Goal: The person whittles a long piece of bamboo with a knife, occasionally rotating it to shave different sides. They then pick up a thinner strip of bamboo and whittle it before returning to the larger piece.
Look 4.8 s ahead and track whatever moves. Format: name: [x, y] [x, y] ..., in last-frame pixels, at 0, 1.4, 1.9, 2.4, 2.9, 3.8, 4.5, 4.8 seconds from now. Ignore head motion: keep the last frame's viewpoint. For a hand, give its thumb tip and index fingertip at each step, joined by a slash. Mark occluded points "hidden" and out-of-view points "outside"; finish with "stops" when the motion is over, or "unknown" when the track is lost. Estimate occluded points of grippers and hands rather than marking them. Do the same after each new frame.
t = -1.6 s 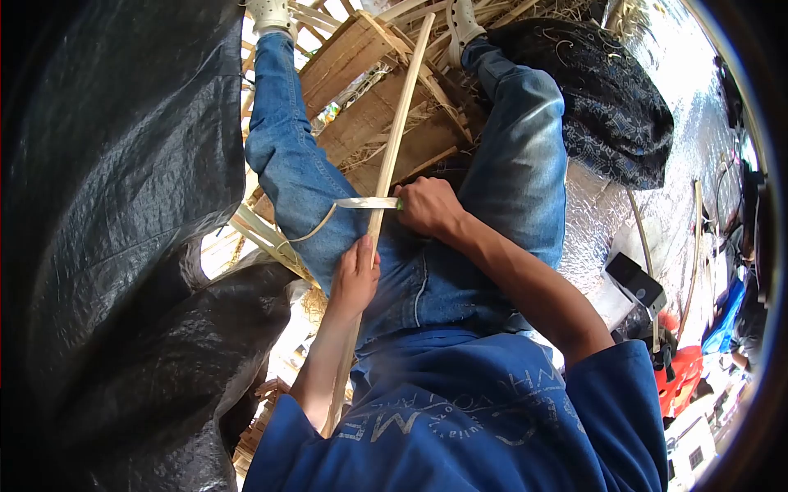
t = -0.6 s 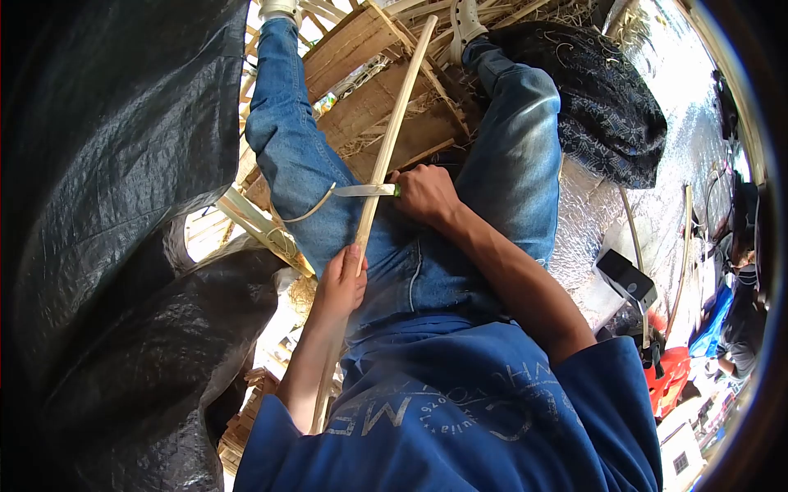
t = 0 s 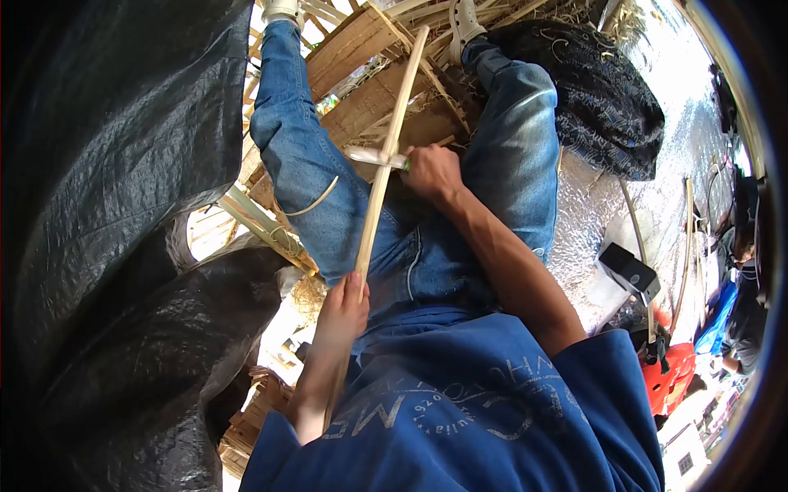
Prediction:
long pale bamboo strip: [371, 228] [378, 197] [371, 202] [373, 211] [415, 145] [376, 125] [378, 127] [376, 138]
knife with green handle: [393, 160] [384, 188] [376, 190] [379, 196] [553, 210] [577, 426] [604, 361] [526, 205]
left hand: [355, 279]/[366, 297] [382, 200]/[372, 213] [372, 211]/[371, 229] [369, 228]/[373, 246] [381, 185]/[390, 204] [356, 146]/[368, 160] [357, 157]/[373, 166] [355, 175]/[365, 169]
right hand: [407, 168]/[410, 168] [397, 189]/[407, 191] [386, 182]/[391, 188] [394, 193]/[392, 186] [559, 213]/[558, 217] [580, 421]/[580, 426] [619, 347]/[626, 342] [536, 223]/[543, 203]

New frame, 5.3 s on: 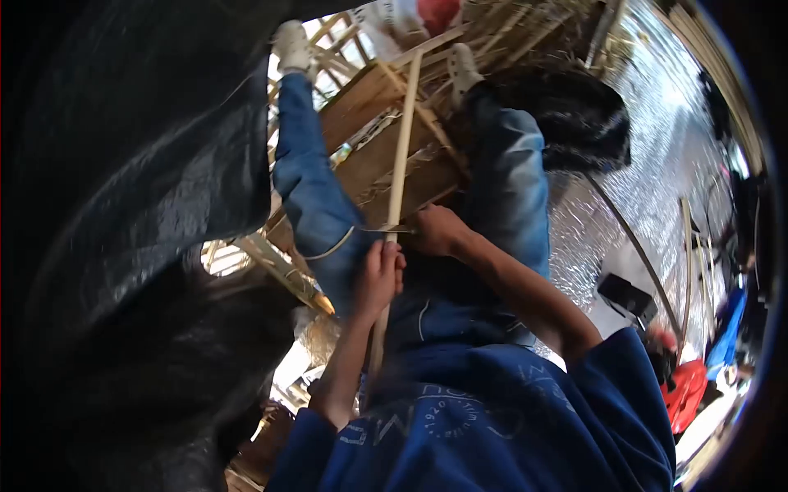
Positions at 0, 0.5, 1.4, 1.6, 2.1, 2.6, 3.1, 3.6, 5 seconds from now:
long pale bamboo strip: [393, 224] [393, 236] [392, 251] [392, 254] [398, 257] [400, 237] [396, 222] [404, 243] [394, 285]
knife with green handle: [401, 229] [394, 226] [398, 230] [399, 231] [403, 227] [405, 224] [395, 236] [423, 170] [406, 196]
left hand: [392, 241]/[400, 250] [393, 241]/[396, 249] [395, 252]/[395, 261] [395, 256]/[395, 264] [393, 237]/[407, 246] [396, 222]/[405, 239] [393, 240]/[399, 249] [394, 279]/[402, 285] [389, 322]/[393, 323]
right hand: [412, 235]/[414, 228] [405, 233]/[413, 230] [411, 230]/[417, 228] [413, 231]/[416, 229] [420, 233]/[427, 232] [422, 229]/[429, 227] [412, 240]/[421, 238] [430, 195]/[434, 202] [419, 210]/[427, 211]

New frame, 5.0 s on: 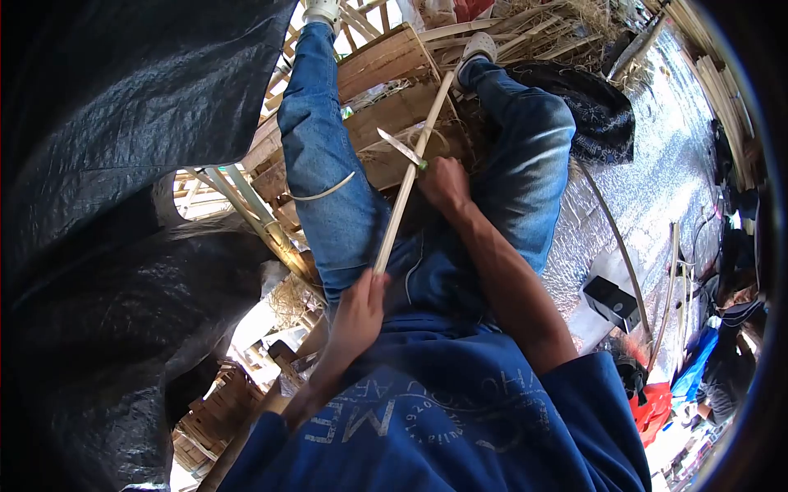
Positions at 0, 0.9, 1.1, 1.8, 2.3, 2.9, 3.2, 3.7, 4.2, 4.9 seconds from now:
long pale bamboo strip: [389, 240] [386, 228] [395, 195] [401, 196] [388, 221] [355, 307] [323, 305] [381, 200] [401, 186] [332, 251]
knife with green handle: [412, 156] [405, 192] [406, 179] [399, 191] [404, 180] [413, 167] [431, 147] [415, 176] [414, 160] [401, 180]
left hand: [378, 279]/[380, 282] [386, 254]/[382, 261] [402, 199]/[396, 208] [401, 195]/[402, 212] [381, 249]/[379, 257] [328, 386]/[331, 398] [304, 419]/[307, 427] [378, 199]/[390, 214] [391, 187]/[401, 207] [315, 303]/[331, 321]
right hand: [423, 172]/[430, 176] [413, 198]/[420, 199] [417, 188]/[422, 191] [415, 200]/[420, 202] [423, 188]/[425, 191] [426, 174]/[430, 177] [437, 158]/[442, 162] [423, 184]/[429, 188] [423, 176]/[427, 182] [411, 189]/[419, 188]

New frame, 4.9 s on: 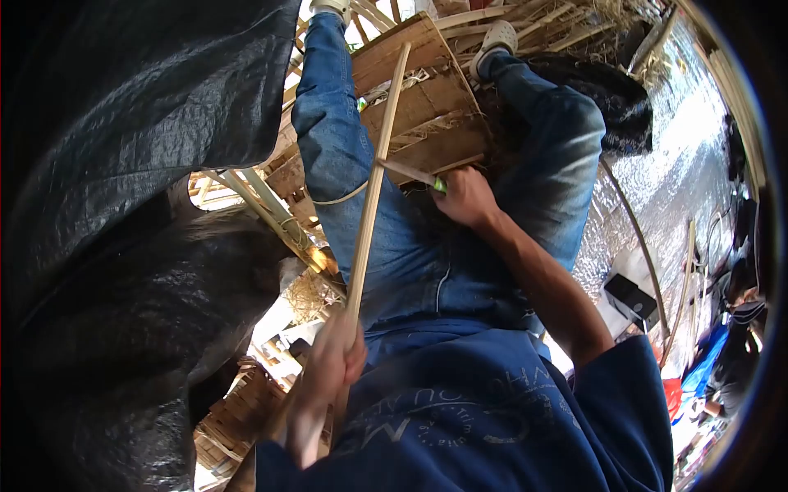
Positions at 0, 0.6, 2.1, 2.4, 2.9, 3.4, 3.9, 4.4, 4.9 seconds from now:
long pale bamboo strip: [361, 258] [420, 198] [384, 279] [385, 273] [374, 296] [379, 256] [426, 211] [420, 185] [416, 196]
knife with green handle: [426, 178] [427, 182] [430, 165] [426, 180] [449, 132] [528, 131] [451, 135] [436, 169] [416, 186]
left hand: [345, 313]/[362, 330] [423, 181]/[427, 201] [349, 352]/[358, 376] [348, 360]/[360, 382] [318, 417]/[328, 440] [362, 306]/[375, 328] [411, 256]/[420, 274] [419, 191]/[428, 201] [415, 202]/[422, 215]
right hand: [437, 187]/[445, 186] [449, 192]/[452, 193] [443, 181]/[447, 181] [436, 191]/[440, 188] [458, 144]/[461, 146] [498, 142]/[498, 157] [436, 141]/[430, 160] [446, 184]/[450, 184] [437, 191]/[441, 192]

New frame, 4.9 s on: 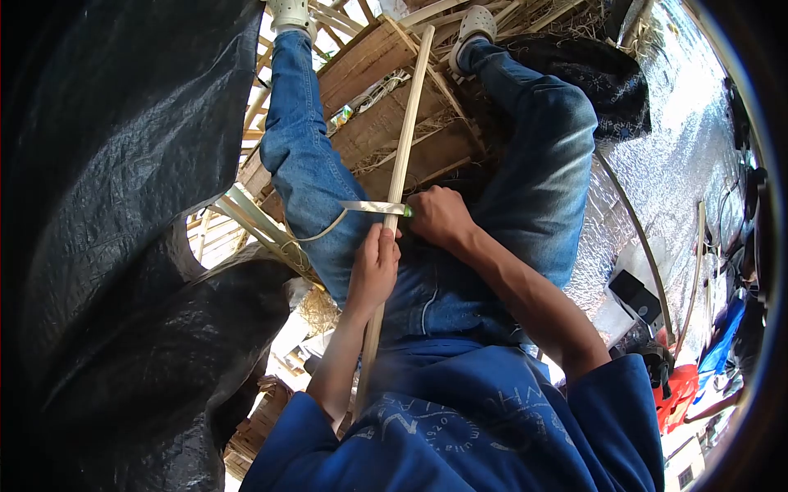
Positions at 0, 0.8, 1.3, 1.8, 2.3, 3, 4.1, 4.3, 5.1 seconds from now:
long pale bamboo strip: [390, 224] [343, 261] [418, 138] [401, 161] [409, 172] [421, 195] [322, 241] [314, 244] [364, 189]
knife with green handle: [393, 209] [453, 149] [456, 171] [451, 172] [446, 175] [464, 161] [509, 124] [543, 55] [410, 160]
left hand: [389, 231]/[399, 242] [335, 361]/[347, 357] [431, 58]/[453, 59] [403, 90]/[426, 79] [416, 110]/[424, 95] [407, 191]/[410, 168] [301, 288]/[293, 266] [280, 302]/[275, 288] [282, 286]/[279, 289]
right hand: [415, 212]/[420, 210] [431, 165]/[439, 180] [420, 193]/[415, 190] [419, 195]/[415, 192] [414, 197]/[411, 195] [432, 186]/[429, 186] [516, 135]/[509, 130] [535, 84]/[517, 74] [422, 164]/[429, 173]

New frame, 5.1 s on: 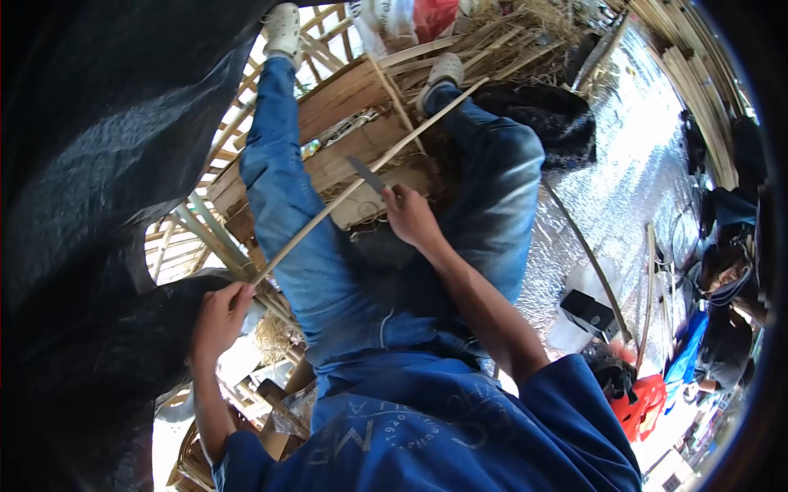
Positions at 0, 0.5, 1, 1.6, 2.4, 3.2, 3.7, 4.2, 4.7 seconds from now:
long pale bamboo strip: [335, 204] [333, 189] [374, 211] [415, 184] [361, 210] [341, 232] [341, 244] [344, 248] [355, 238]
knife with green handle: [377, 184] [389, 174] [422, 149] [430, 163] [378, 209] [356, 225] [356, 231] [359, 233] [367, 220]
left hand: [251, 288]/[246, 293] [219, 301]/[214, 303] [264, 382]/[257, 372] [378, 219]/[387, 230] [355, 205]/[363, 225] [345, 224]/[351, 244] [345, 235]/[348, 252] [349, 238]/[352, 254] [357, 239]/[363, 256]
right hand: [387, 188]/[392, 198] [390, 180]/[396, 187] [405, 162]/[401, 169] [423, 177]/[410, 182] [391, 224]/[403, 222] [373, 231]/[379, 230] [374, 241]/[378, 238] [376, 240]/[376, 236] [382, 231]/[387, 226]

